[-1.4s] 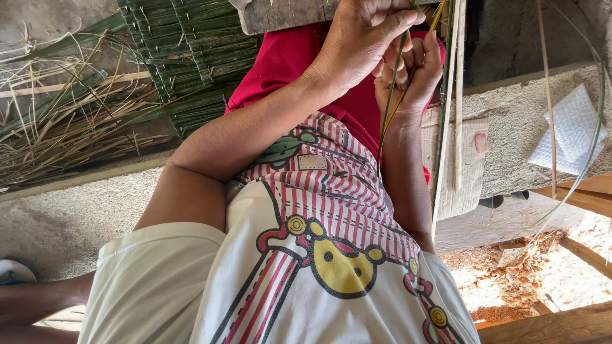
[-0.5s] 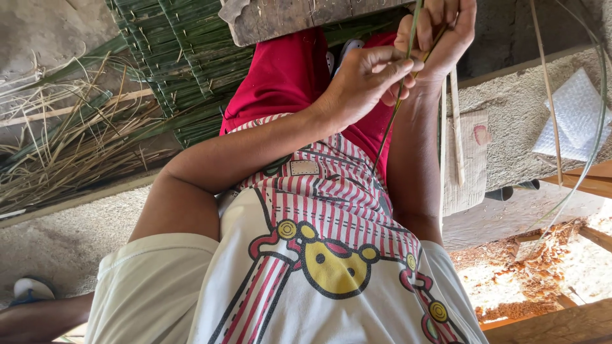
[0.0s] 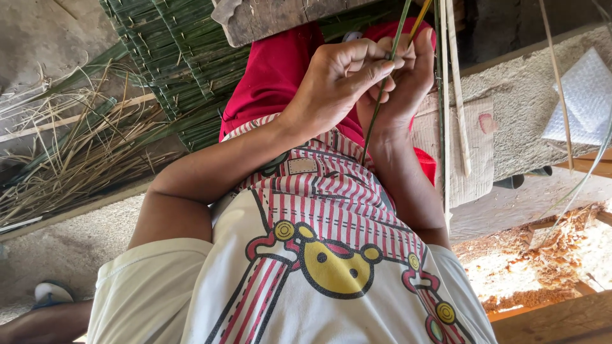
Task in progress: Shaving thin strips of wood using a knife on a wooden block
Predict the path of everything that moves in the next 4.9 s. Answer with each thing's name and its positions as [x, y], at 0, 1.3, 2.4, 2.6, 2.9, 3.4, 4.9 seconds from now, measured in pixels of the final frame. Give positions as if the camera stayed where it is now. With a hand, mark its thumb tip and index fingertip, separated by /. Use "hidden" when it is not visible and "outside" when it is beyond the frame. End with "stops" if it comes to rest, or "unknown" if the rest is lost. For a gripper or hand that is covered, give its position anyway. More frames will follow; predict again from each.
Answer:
thin green bamboo strip: [393, 53] [379, 71] [366, 63] [369, 65] [363, 64] [364, 63] [343, 55]
thin yellowish bamboo strip: [412, 36] [416, 70] [499, 93] [531, 126] [546, 137] hidden [589, 179]
left hand: [392, 69]/[400, 71] [377, 89]/[385, 84] [365, 81]/[377, 72] [368, 83]/[380, 77] [364, 88]/[373, 78] [367, 85]/[373, 80] [347, 82]/[354, 73]
right hand: [431, 34]/[403, 62] [435, 62]/[411, 84] [501, 96]/[477, 113] [537, 116]/[512, 125] [544, 134]/[530, 139] [592, 214]/[566, 210] outside

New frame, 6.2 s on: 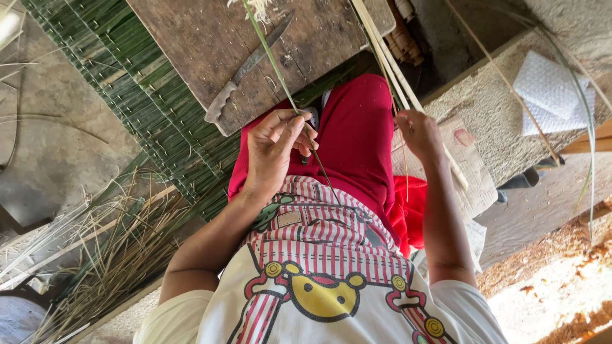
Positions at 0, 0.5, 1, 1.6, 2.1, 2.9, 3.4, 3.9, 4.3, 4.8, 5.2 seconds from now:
thin green bamboo strip: [290, 98] [315, 66] [380, 30] [464, 100] [406, 73] [294, 20] [281, 41] [229, 50] [219, 58] [181, 72] [196, 71]
thin yellowish bamboo strip: [395, 103] [354, 56] stops
left hand: [303, 120]/[309, 117] [327, 116]/[333, 113] [309, 109]/[327, 89] outside outside outside [205, 15]/outside [249, 64]/[253, 43] [191, 57]/[204, 30] [89, 59]/[103, 39] [114, 46]/[131, 42]
right hand: [399, 117]/[397, 114] [346, 96]/[325, 75] [384, 114]/[366, 104] outside unknown

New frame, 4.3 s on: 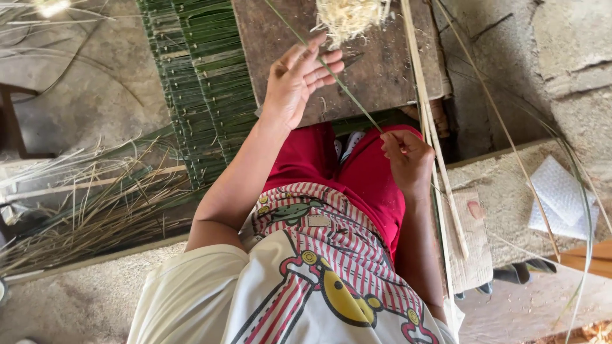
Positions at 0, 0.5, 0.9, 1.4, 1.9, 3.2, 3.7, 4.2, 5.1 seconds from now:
thin green bamboo strip: [323, 63] [290, 63] [300, 66] [302, 63] [308, 55] [330, 99] [338, 106] [334, 78] [344, 85]
left hand: [311, 53]/[323, 38] [235, 24]/[250, 14] [262, 22]/[272, 24] [258, 19]/[275, 19] [267, 24]/[283, 17] [361, 121]/[366, 129] [335, 95]/[348, 97] [331, 78]/[338, 88] [373, 146]/[377, 151]
right hand: [387, 137]/[385, 139] [391, 157]/[391, 153] [402, 159]/[400, 157] [401, 160]/[398, 159] [396, 161]/[394, 161] [361, 138]/[359, 136] [409, 166]/[412, 162] [397, 179]/[395, 183] [390, 173]/[386, 176]

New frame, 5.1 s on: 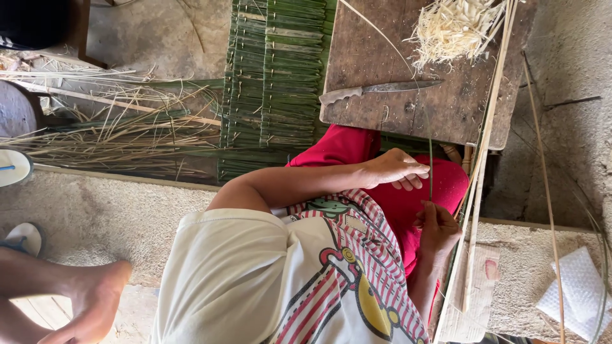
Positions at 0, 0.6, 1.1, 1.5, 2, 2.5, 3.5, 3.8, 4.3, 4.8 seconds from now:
thin green bamboo strip: [421, 100] [417, 103] [409, 125] [406, 113] [419, 112] [419, 109] [423, 116] [426, 116] [426, 109] [428, 102]
left hand: [428, 171]/[427, 176] [427, 174]/[425, 177] [421, 175]/[418, 177] [427, 159]/[425, 161] [420, 112]/[423, 115] [421, 106]/[424, 109] [427, 112]/[426, 116] [430, 112]/[428, 115] [434, 113]/[432, 117] [432, 94]/[438, 95]
right hand: [429, 203]/[425, 204] [427, 193]/[426, 195] [419, 191]/[421, 189] [436, 200]/[453, 193] [466, 233]/[462, 227] [476, 228]/[484, 226] [458, 223]/[459, 218] [457, 223]/[459, 220] [453, 223]/[457, 220] [452, 236]/[455, 232]

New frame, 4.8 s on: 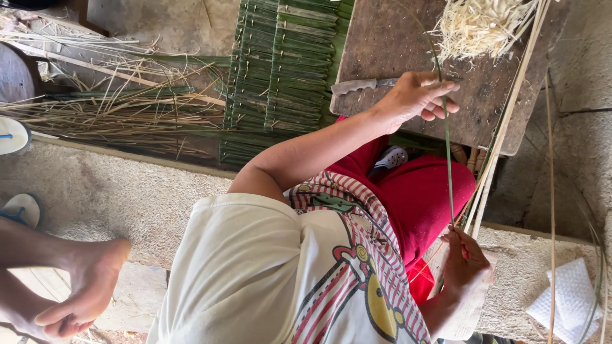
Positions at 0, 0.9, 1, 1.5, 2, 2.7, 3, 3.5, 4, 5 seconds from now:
thin green bamboo strip: [444, 96] [436, 104] [437, 111] [438, 116] [422, 114] [414, 127] [415, 111] [403, 107] [351, 79] [323, 88]
left hand: [450, 88]/[456, 89] [425, 96]/[420, 104] [418, 125]/[410, 141] [427, 187]/[424, 186] [424, 140]/[424, 142] [409, 116]/[415, 130] [423, 166]/[424, 183] [410, 109]/[418, 111] [360, 74]/[367, 77] [307, 104]/[311, 105]
right hand: [453, 234]/[456, 230] [423, 219]/[421, 213] [421, 211]/[420, 204] [422, 199]/[423, 192] [422, 223]/[417, 210] [416, 205]/[410, 199] [414, 197]/[410, 191] [473, 209]/[472, 203] [469, 224]/[474, 220] [464, 224]/[474, 221]

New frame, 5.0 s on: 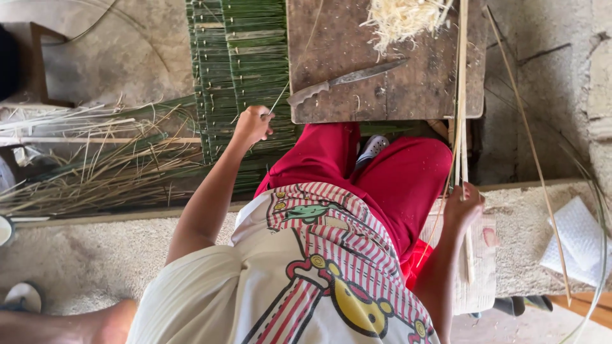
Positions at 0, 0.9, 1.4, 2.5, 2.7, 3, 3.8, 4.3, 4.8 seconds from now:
thin green bamboo strip: [277, 100] [286, 90] [292, 90] [307, 69] [302, 70] [309, 59] stops
thin yellowish bamboo strip: [457, 139] [457, 156] [466, 168] [500, 190] [498, 188] [463, 170] [466, 168] [485, 180] [485, 180]
long green-backed bamboo slat: [458, 172] [458, 172] [458, 172] [458, 172] [458, 172] [458, 172] [463, 231] [495, 240] [478, 238]
left hand: [269, 119]/[274, 118] [282, 122]/[283, 122] [277, 118]/[282, 119] [289, 116]/[285, 121] [290, 114]/[276, 104] [290, 111]/[274, 100] [311, 107]/[309, 86] [321, 116]/[321, 97] [318, 113]/[318, 93]
right hand: [457, 189]/[466, 183] [452, 163]/[456, 163] [462, 177]/[457, 175] [487, 235]/[486, 230] [483, 239]/[482, 235] [453, 235]/[453, 227] [444, 171]/[451, 171] [470, 185]/[468, 181] [464, 189]/[465, 186]

